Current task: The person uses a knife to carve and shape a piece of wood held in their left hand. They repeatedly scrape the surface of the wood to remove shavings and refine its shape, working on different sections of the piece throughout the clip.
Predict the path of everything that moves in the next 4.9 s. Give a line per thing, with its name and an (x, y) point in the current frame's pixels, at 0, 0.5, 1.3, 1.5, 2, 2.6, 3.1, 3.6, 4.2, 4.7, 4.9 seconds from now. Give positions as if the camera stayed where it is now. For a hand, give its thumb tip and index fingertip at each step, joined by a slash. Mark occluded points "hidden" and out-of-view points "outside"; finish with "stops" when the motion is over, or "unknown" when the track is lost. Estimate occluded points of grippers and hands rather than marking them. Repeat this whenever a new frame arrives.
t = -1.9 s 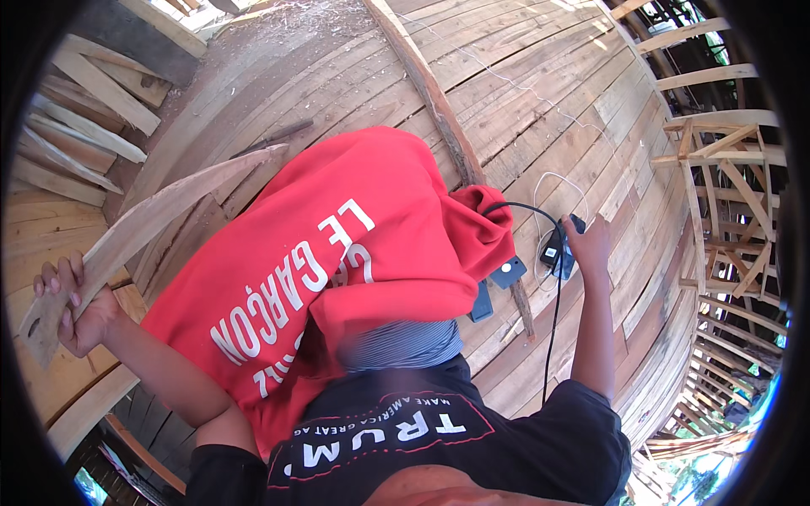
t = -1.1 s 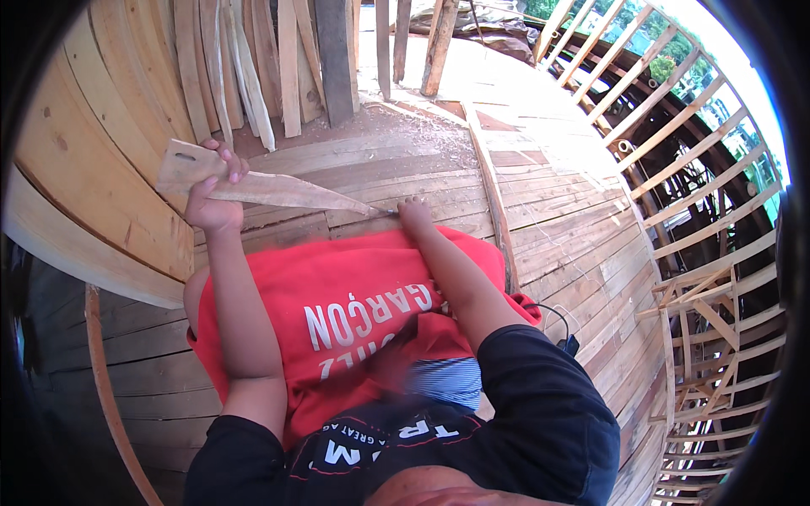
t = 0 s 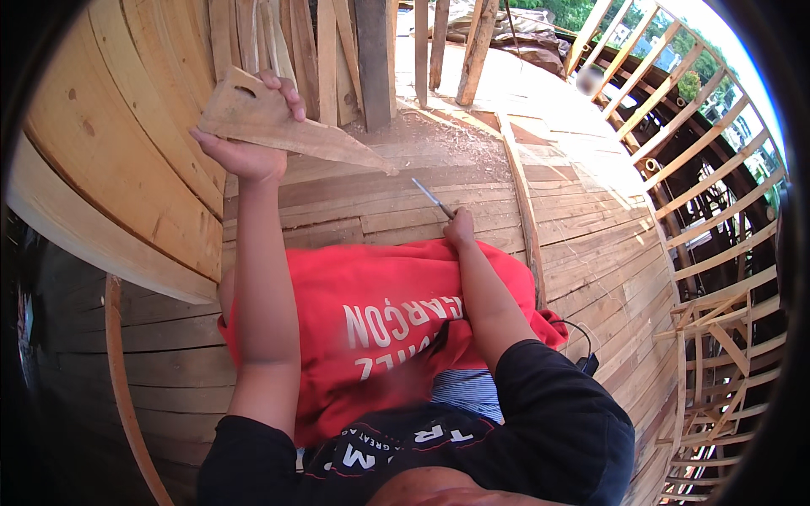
tapered wooden piece: (297, 135) (329, 148) (338, 148) (352, 145) (356, 144) (362, 145) (356, 145) (359, 147) (341, 160) (332, 156) (329, 157)
thin-bladed knife: (438, 204) (422, 171) (407, 155) (392, 163) (404, 165) (397, 167) (410, 172) (429, 183) (393, 172) (405, 176) (379, 168)
left hand: (183, 136)/(267, 86) (228, 172)/(302, 119) (222, 145)/(276, 99) (251, 144)/(300, 106) (249, 146)/(300, 112) (265, 148)/(307, 117) (256, 147)/(297, 116) (254, 155)/(305, 120) (230, 159)/(266, 148) (224, 155)/(257, 158) (226, 161)/(259, 162)
right hand: (449, 220)/(454, 215) (424, 189)/(430, 192) (410, 173)/(414, 173) (402, 182)/(403, 184) (406, 180)/(408, 191) (406, 172)/(409, 188) (415, 179)/(417, 196) (424, 183)/(423, 197) (408, 179)/(408, 196) (406, 188)/(407, 206) (392, 182)/(393, 201)

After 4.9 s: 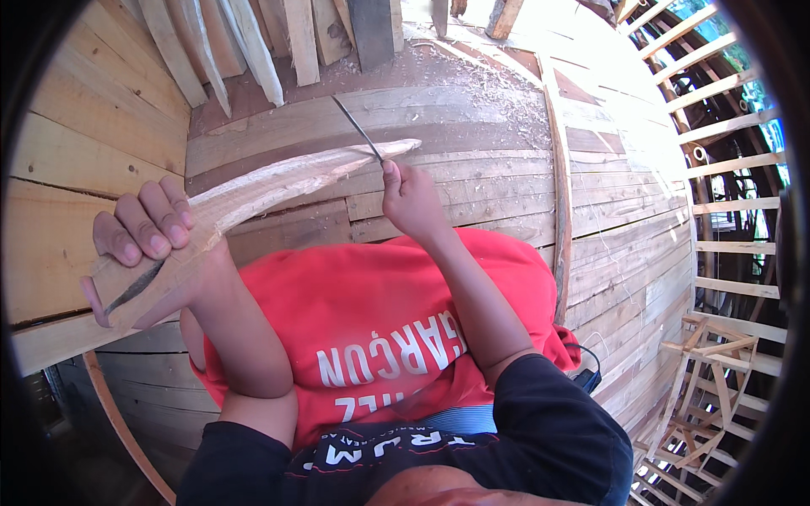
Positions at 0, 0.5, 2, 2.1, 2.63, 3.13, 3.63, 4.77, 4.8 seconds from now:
tapered wooden piece: (253, 196) (243, 191) (229, 194) (226, 191) (232, 187) (232, 186) (256, 173) stops
thin-bladed knife: (370, 143) (408, 150) (396, 149) (406, 150) (414, 153) (377, 155) (422, 155) (391, 142) (400, 146)
left hand: (96, 290)/(135, 267) (92, 267)/(130, 241) (93, 261)/(135, 236) (93, 256)/(135, 233) (95, 252)/(137, 229) (98, 252)/(135, 229) (98, 235)/(127, 224) (84, 250)/(122, 234) (82, 249)/(121, 231)
right hand: (387, 166)/(390, 188) (409, 165)/(412, 183) (398, 156)/(405, 170) (402, 159)/(410, 174) (408, 164)/(414, 175) (390, 164)/(394, 172) (415, 167)/(417, 176) (400, 164)/(404, 179) (403, 163)/(405, 178)

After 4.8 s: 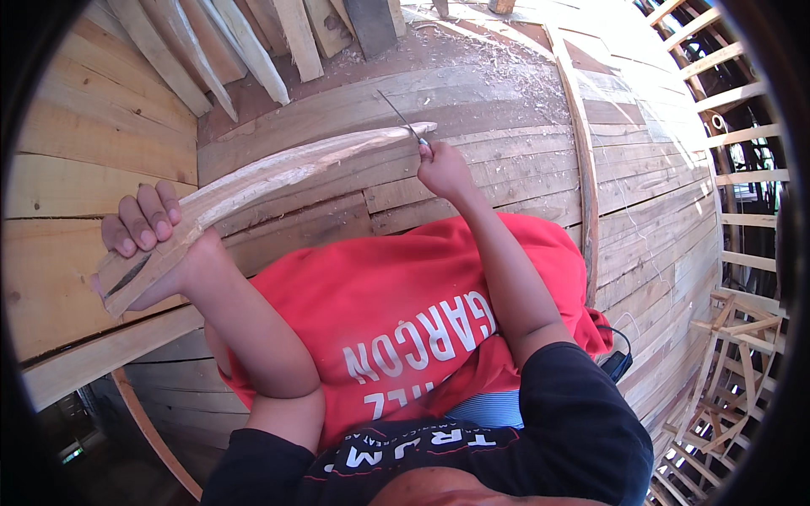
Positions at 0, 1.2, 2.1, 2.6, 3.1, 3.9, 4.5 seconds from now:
tapered wooden piece: (259, 178) (264, 176) (266, 163) (306, 134) (313, 192) (278, 171) (306, 176)
thin-bladed knife: (411, 130) (391, 141) (429, 129) (457, 100) (362, 156) (328, 146) (354, 129)
left hand: (95, 277)/(130, 255) (95, 264)/(129, 247) (76, 276)/(78, 160) (134, 198)/(142, 164) (173, 247)/(142, 239) (170, 190)/(147, 206) (159, 143)/(63, 173)
right hand: (416, 148)/(420, 163) (402, 153)/(407, 167) (429, 136)/(429, 158) (446, 105)/(433, 123) (377, 168)/(386, 184) (356, 170)/(373, 177) (374, 154)/(382, 169)

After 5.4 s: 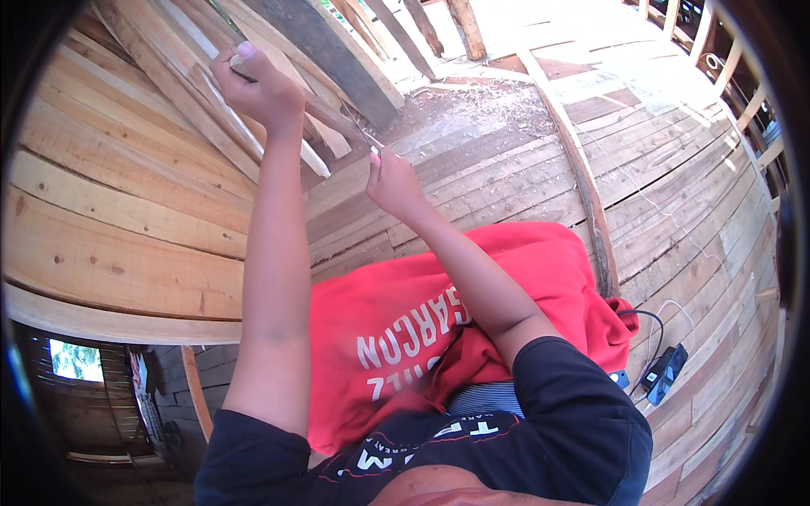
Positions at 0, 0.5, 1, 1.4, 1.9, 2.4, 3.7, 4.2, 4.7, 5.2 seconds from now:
tapered wooden piece: (319, 110) (312, 114) (316, 108) (311, 118) (303, 123) (317, 105) (303, 126) (318, 115) (313, 120) (319, 113)
thin-bladed knife: (368, 142) (362, 118) (377, 144) (410, 168) (383, 150) (376, 144) (358, 119) (371, 138) (371, 116) (405, 167)
left hand: (246, 48)/(249, 51) (242, 54)/(248, 57) (233, 49)/(239, 52) (219, 64)/(226, 64) (221, 61)/(227, 64) (236, 42)/(238, 46) (211, 66)/(210, 77) (226, 54)/(218, 67) (229, 53)/(221, 65) (234, 46)/(223, 57)
right hand: (371, 153)/(379, 160) (370, 146)/(376, 158) (379, 160)/(383, 169) (400, 173)/(408, 183) (385, 159)/(393, 170) (387, 158)/(392, 169) (364, 148)/(373, 156) (374, 153)/(382, 161) (373, 148)/(383, 152) (390, 166)/(397, 174)

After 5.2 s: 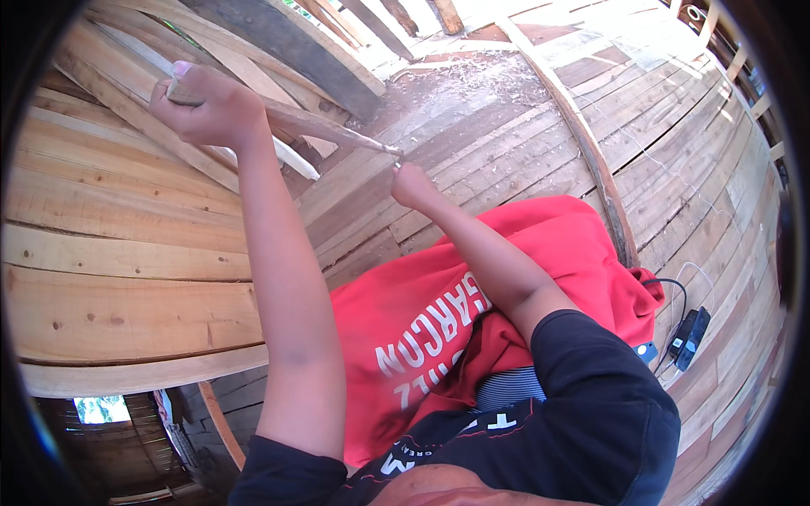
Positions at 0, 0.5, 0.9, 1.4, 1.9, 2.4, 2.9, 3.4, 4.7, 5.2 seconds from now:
thin-bladed knife: (395, 158) (363, 120) (366, 145) (382, 152) (354, 130) (354, 119) (354, 136) (342, 116) (377, 143) (353, 146)
left hand: (183, 65)/(176, 79) (184, 67)/(177, 82) (173, 77)/(170, 91) (189, 56)/(177, 75) (192, 50)/(182, 71) (183, 63)/(175, 83) (183, 63)/(171, 85) (177, 75)/(169, 93) (176, 77)/(181, 78) (158, 106)/(170, 104)
right hand: (379, 160)/(388, 166) (364, 146)/(373, 152) (374, 155)/(383, 162) (385, 160)/(393, 166) (364, 148)/(370, 150) (363, 145)/(371, 149) (358, 150)/(366, 153) (353, 151)/(363, 155) (375, 153)/(383, 165) (353, 155)/(364, 164)

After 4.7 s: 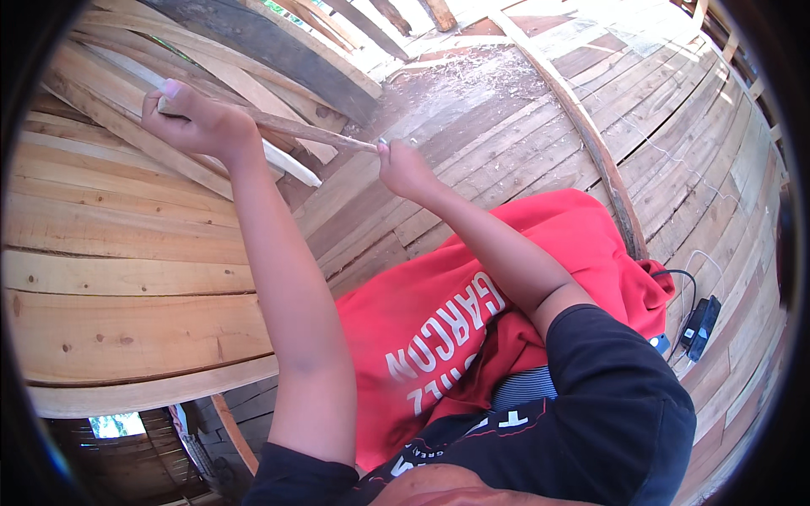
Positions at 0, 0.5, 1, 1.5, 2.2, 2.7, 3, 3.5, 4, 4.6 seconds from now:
tapered wooden piece: (281, 125) (279, 133) (273, 145) (284, 131) (295, 122) (295, 120) (291, 123) (285, 134) (300, 115) (294, 121)
thin-bladed knife: (381, 142) (357, 147) (343, 153) (362, 101) (366, 98) (352, 134) (359, 146) (345, 116) (363, 135) (362, 136)
left hand: (167, 86)/(173, 87) (151, 118)/(165, 114) (150, 121)/(157, 124) (165, 93)/(171, 96) (182, 68)/(187, 73) (179, 70)/(182, 75) (166, 92)/(172, 94) (165, 97)/(174, 97) (178, 74)/(187, 75) (169, 92)/(179, 92)
right hand: (380, 152)/(389, 164) (357, 156)/(369, 164) (355, 162)/(366, 166) (358, 141)/(365, 148) (371, 131)/(373, 143) (361, 151)/(370, 160) (360, 150)/(370, 158) (355, 148)/(365, 153) (366, 148)/(374, 154) (369, 151)/(379, 154)

